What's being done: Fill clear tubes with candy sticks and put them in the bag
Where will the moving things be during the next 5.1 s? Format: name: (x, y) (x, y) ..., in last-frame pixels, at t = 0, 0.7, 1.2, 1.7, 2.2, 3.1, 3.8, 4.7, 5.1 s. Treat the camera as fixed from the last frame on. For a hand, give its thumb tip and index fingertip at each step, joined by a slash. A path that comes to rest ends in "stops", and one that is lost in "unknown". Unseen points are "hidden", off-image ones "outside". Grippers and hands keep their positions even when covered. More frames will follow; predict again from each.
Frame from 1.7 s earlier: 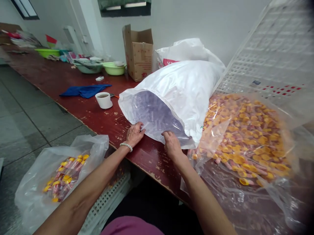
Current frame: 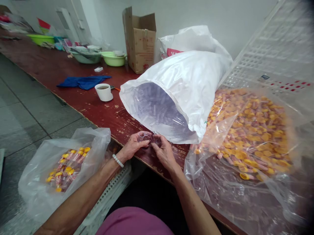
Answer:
bunch of clear tubes: (150, 139) (152, 141) (151, 145) (150, 146) (151, 146) (160, 152) (163, 155) (171, 165) (179, 178)
yellow-capped candy stick: hidden hidden hidden hidden hidden hidden hidden (239, 166) (197, 179)
left hand: (150, 142)/(151, 135) (148, 145)/(152, 137) (152, 147)/(155, 139) (154, 143)/(151, 138) (160, 152)/(155, 144) (173, 161)/(168, 146) (174, 163)/(167, 148) (182, 176)/(180, 162) (179, 187)/(189, 174)
right hand: (153, 143)/(153, 137) (158, 141)/(161, 138) (154, 144)/(155, 139) (158, 147)/(159, 134) (160, 143)/(160, 132) (214, 167)/(211, 161) (253, 159)/(251, 156) (230, 159)/(229, 156) (203, 186)/(199, 180)

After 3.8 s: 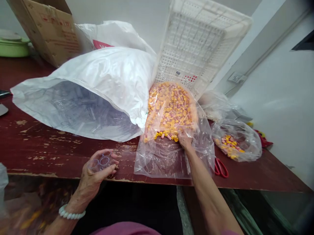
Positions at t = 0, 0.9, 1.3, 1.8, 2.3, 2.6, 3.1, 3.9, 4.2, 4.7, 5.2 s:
bunch of clear tubes: (104, 162) (116, 167) (125, 175) (123, 175) (120, 171) (125, 170) (128, 173) (127, 184) (121, 178) (126, 174) (134, 176)
yellow-capped candy stick: hidden (170, 140) (135, 168) (130, 168) (128, 165) (132, 163) (135, 165) (133, 176) (126, 169) (132, 167) (139, 169)
yellow-capped candy stick: hidden hidden hidden hidden hidden (151, 159) (130, 177) (126, 177) (120, 173) (129, 176) (137, 178)
yellow-capped candy stick: hidden hidden hidden hidden hidden hidden hidden hidden hidden (160, 148) (134, 172)
left hand: (118, 164)/(110, 152) (128, 171)/(126, 158) (127, 183)/(134, 166) (130, 186)/(134, 172) (131, 184)/(132, 167) (137, 181)/(134, 164) (135, 186)/(137, 169) (131, 193)/(136, 184) (129, 186)/(134, 169) (135, 187)/(134, 170) (134, 188)/(139, 173)
right hand: (179, 131)/(179, 129) (164, 137)/(164, 135) (142, 170)/(136, 167) (144, 177)/(130, 169) (155, 152)/(157, 152) (152, 159)/(153, 154) (142, 178)/(131, 173) (130, 195)/(130, 168) (144, 168)/(150, 148) (160, 150)/(161, 147) (143, 179)/(140, 164)

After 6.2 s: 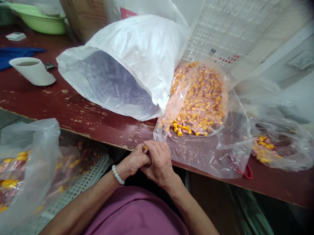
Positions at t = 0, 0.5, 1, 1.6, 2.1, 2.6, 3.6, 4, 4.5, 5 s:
bunch of clear tubes: (146, 151) (143, 150) (153, 158) (151, 157) (147, 155) (146, 158) outside (12, 161) hidden hidden
yellow-capped candy stick: (153, 147) (150, 147) (161, 154) (157, 153) (155, 151) (153, 153) hidden hidden hidden hidden
yellow-capped candy stick: (148, 151) (144, 150) (156, 160) (153, 157) (148, 150) (145, 151) hidden hidden hidden hidden
yellow-capped candy stick: (142, 147) (136, 147) (148, 156) (145, 152) (142, 147) (140, 149) hidden hidden hidden hidden
yellow-capped candy stick: hidden (168, 129) (164, 138) (150, 147) hidden hidden hidden hidden hidden hidden
left hand: (153, 164)/(157, 154) (149, 165)/(155, 150) (155, 173)/(162, 158) (153, 173)/(159, 163) (150, 164)/(158, 157) (146, 162)/(157, 155) outside (24, 157)/(7, 156) (90, 110)/(94, 104) (103, 109)/(102, 98)
right hand: (142, 163)/(142, 145) (169, 131)/(168, 128) (163, 140)/(166, 135) (148, 179)/(153, 147) (145, 177)/(154, 140) (145, 171)/(150, 150) unknown

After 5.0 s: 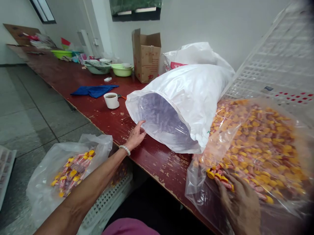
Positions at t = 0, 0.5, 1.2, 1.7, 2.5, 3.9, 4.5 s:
bunch of clear tubes: hidden hidden (151, 143) (151, 143) (140, 138) (154, 148) (168, 163)
left hand: (145, 133)/(147, 123) (141, 143)/(138, 135) (151, 149)/(155, 138) (154, 149)/(154, 135) (148, 141)/(145, 134) (160, 153)/(158, 139) (179, 176)/(177, 158)
right hand: (218, 179)/(221, 172) (155, 132)/(151, 131) (150, 145)/(151, 139) (153, 147)/(156, 135) (163, 139)/(164, 136) (155, 163)/(157, 144) (223, 187)/(222, 182)

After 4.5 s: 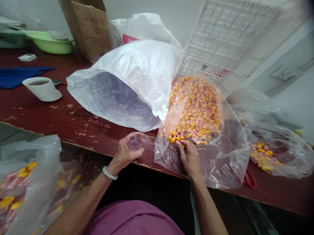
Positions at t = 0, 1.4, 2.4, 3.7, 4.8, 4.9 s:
bunch of clear tubes: (133, 142) (152, 152) (148, 148) (149, 150) (155, 160) (153, 157)
yellow-capped candy stick: (182, 144) (155, 147) (149, 142) (151, 144) hidden hidden
yellow-capped candy stick: hidden (187, 143) (152, 150) (153, 153) hidden hidden
yellow-capped candy stick: hidden hidden (176, 140) (148, 152) hidden hidden
left hand: (145, 149)/(142, 136) (159, 165)/(158, 151) (154, 159)/(153, 144) (153, 160)/(153, 146) (155, 167)/(159, 158) (156, 169)/(158, 157)
right hand: (179, 145)/(179, 142) (184, 144)/(184, 141) (178, 145)/(173, 138) (170, 149)/(166, 144) (164, 162)/(152, 155) (163, 167)/(150, 153)

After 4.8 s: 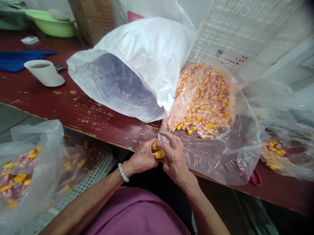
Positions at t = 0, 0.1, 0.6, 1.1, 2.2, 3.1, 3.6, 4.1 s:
bunch of clear tubes: (157, 151) (156, 148) (144, 158) outside hidden hidden hidden hidden
bunch of clear tubes: hidden hidden hidden hidden hidden (120, 109) (122, 127) (111, 131)
left hand: (157, 158)/(161, 149) (157, 160)/(160, 148) (150, 164)/(153, 156) (13, 156)/(1, 154) (118, 103)/(118, 96) (125, 110)/(126, 107) (120, 126)/(122, 120) (116, 131)/(123, 122)
right hand: (167, 154)/(155, 146) (165, 159)/(153, 143) (136, 162)/(137, 144) (129, 150)/(132, 132) (150, 109)/(148, 99) (142, 116)/(140, 110) (133, 125)/(136, 121) (130, 114)/(130, 106)

